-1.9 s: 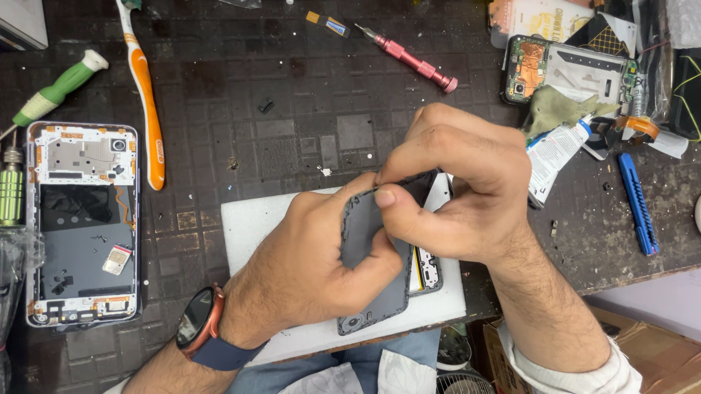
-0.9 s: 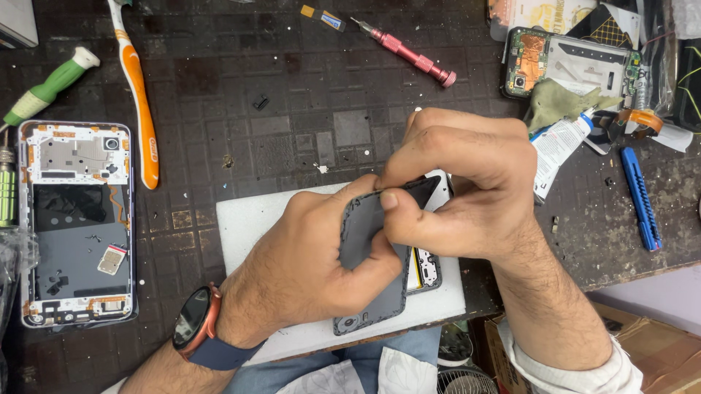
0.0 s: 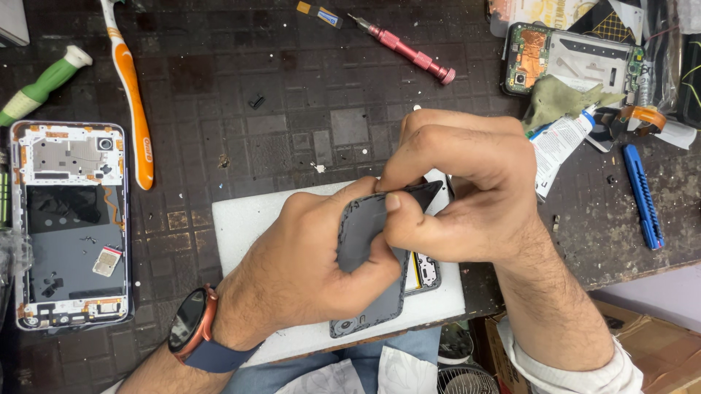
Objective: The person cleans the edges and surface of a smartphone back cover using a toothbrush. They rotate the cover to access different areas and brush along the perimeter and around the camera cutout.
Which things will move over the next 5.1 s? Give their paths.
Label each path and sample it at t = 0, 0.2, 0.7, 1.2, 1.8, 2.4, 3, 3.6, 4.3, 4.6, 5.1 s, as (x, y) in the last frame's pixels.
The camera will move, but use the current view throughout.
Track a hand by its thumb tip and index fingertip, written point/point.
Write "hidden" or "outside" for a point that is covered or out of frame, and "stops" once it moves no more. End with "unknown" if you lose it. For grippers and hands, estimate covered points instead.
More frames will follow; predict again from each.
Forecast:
grey smartphone back cover: (373, 259) (372, 260) (373, 258) (373, 258) (370, 256) (374, 248) (372, 244) (369, 251) (368, 235) stops
left hand: (385, 252)/(392, 224) (386, 253)/(393, 224) (382, 248)/(393, 219) (384, 248)/(403, 201) (384, 244)/(398, 197) (383, 241)/(389, 222) (383, 239)/(384, 221) (382, 244)/(387, 223) (376, 230)/(377, 212) (376, 231)/(380, 210) (376, 232)/(375, 217)
right hand: (391, 196)/(402, 190) (390, 196)/(394, 187) (397, 199)/(400, 180) (396, 193)/(395, 184) (387, 180)/(387, 164) (505, 95)/(476, 113) (403, 180)/(402, 159) (427, 178)/(413, 166) (435, 149)/(425, 155) (417, 188)/(421, 183) (421, 192)/(426, 187)

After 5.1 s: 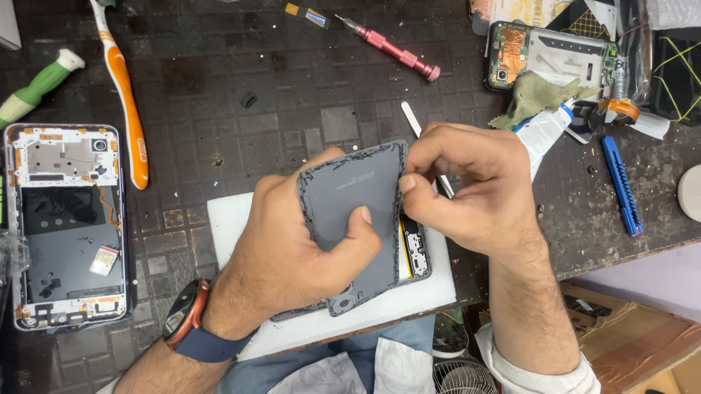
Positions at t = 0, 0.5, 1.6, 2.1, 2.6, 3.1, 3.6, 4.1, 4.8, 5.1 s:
grey smartphone back cover: (356, 227) (356, 224) (363, 235) (361, 232) (363, 231) (364, 231) (359, 218) (355, 219) (349, 213) (349, 218)
left hand: (363, 220)/(361, 206) (363, 221)/(363, 203) (374, 232)/(374, 207) (373, 231)/(371, 212) (374, 227)/(369, 207) (374, 224)/(368, 204) (363, 213)/(361, 199) (364, 212)/(365, 201) (364, 207)/(367, 184) (360, 207)/(363, 184)
right hand: (406, 182)/(411, 177) (418, 155)/(410, 161) (418, 171)/(429, 175) (410, 170)/(421, 173) (411, 167)/(419, 164) (416, 160)/(425, 164) (465, 165)/(460, 177) (523, 183)/(507, 218) (395, 191)/(399, 181) (397, 187)/(399, 177)

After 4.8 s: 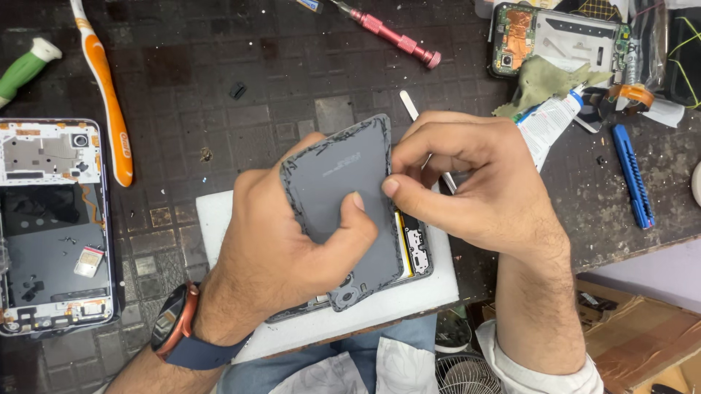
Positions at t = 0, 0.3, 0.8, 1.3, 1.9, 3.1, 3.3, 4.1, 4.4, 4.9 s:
grey smartphone back cover: (346, 210) (346, 215) (338, 204) (336, 197) (315, 184) (305, 170) (304, 165) (290, 158) stops
left hand: (361, 204)/(364, 180) (357, 204)/(360, 180) (352, 200)/(351, 182) (353, 194)/(350, 179) (325, 176)/(330, 170) (315, 157)/(318, 154) (312, 154)/(314, 152) (299, 151)/(299, 146) stops
right hand: (393, 187)/(398, 176) (395, 183)/(397, 173) (429, 164)/(418, 173) (395, 218)/(401, 205) (401, 212)/(406, 208) (393, 187)/(402, 181) (409, 180)/(416, 174) (430, 181)/(424, 159) (396, 209)/(402, 195) (409, 207)/(407, 202)

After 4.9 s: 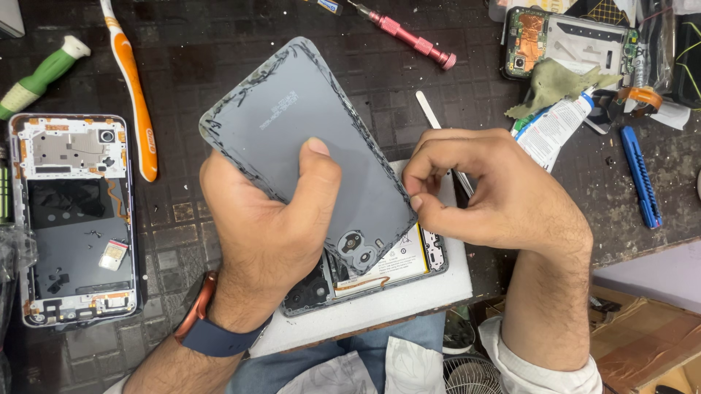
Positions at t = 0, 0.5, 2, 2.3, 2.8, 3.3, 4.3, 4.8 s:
grey smartphone back cover: (310, 154) (297, 146) (375, 81) (376, 80) (378, 101) (319, 113) (356, 210) (358, 233)
left hand: (320, 146)/(316, 142) (309, 138)/(302, 137) (358, 151)/(344, 164) (352, 146)/(356, 155) (362, 150)/(346, 169) (293, 116)/(321, 110) (386, 185)/(382, 162) (370, 157)/(351, 128)
right hand: (423, 204)/(420, 199) (409, 185)/(410, 174) (456, 142)/(462, 139) (457, 141)/(465, 143) (457, 161)/(465, 164) (541, 70)/(526, 95) (609, 155)/(609, 159) (610, 155)/(610, 157)

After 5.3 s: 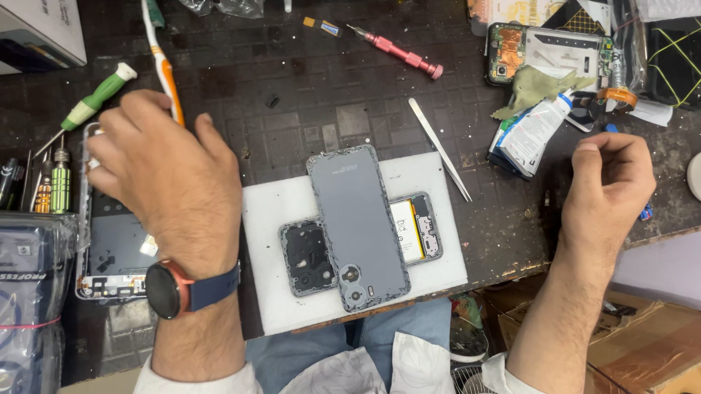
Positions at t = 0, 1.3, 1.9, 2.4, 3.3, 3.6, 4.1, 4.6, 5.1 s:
grey smartphone back cover: (358, 228) (367, 238) (367, 257) (366, 265) (370, 258) stops
orange and white toothbrush: (169, 83) (474, 296) (442, 338) (444, 322) (437, 294) (448, 324) (451, 312) (447, 299) (444, 303)
left hand: (201, 124)/(162, 112) (394, 278)/(390, 175) (394, 296)/(371, 197) (395, 298)/(368, 204) (394, 294)/(373, 193) stops
right hand: (586, 148)/(586, 150) (468, 277)/(502, 250) (444, 352)/(418, 285) (442, 322)/(407, 259) (448, 327)/(417, 258) (448, 336)/(420, 278) (451, 341)/(418, 277) (458, 338)/(424, 270) (457, 344)/(431, 277)

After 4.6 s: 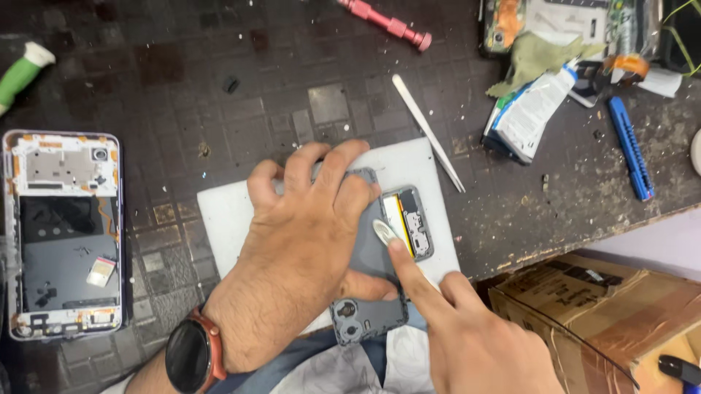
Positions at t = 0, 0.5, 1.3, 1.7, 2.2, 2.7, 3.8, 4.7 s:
grey smartphone back cover: (358, 257) (356, 259) (351, 261) (344, 242) (335, 234) stops
orange and white toothbrush: (436, 293) (433, 296) (444, 326) (445, 334) (436, 320) (448, 316) (436, 285) (442, 302)
left hand: (383, 305)/(358, 194) (384, 303)/(353, 192) (381, 305)/(352, 169) (375, 223)/(330, 153) (369, 282)/(345, 174) (379, 283)/(356, 181) (378, 279)/(359, 176) (378, 272)/(360, 168)
right hand: (448, 331)/(411, 262) (447, 335)/(418, 268) (441, 348)/(418, 287) (432, 342)/(415, 285) (429, 334)/(409, 274) (437, 328)/(416, 268) (430, 310)/(398, 248) (435, 325)/(402, 255)

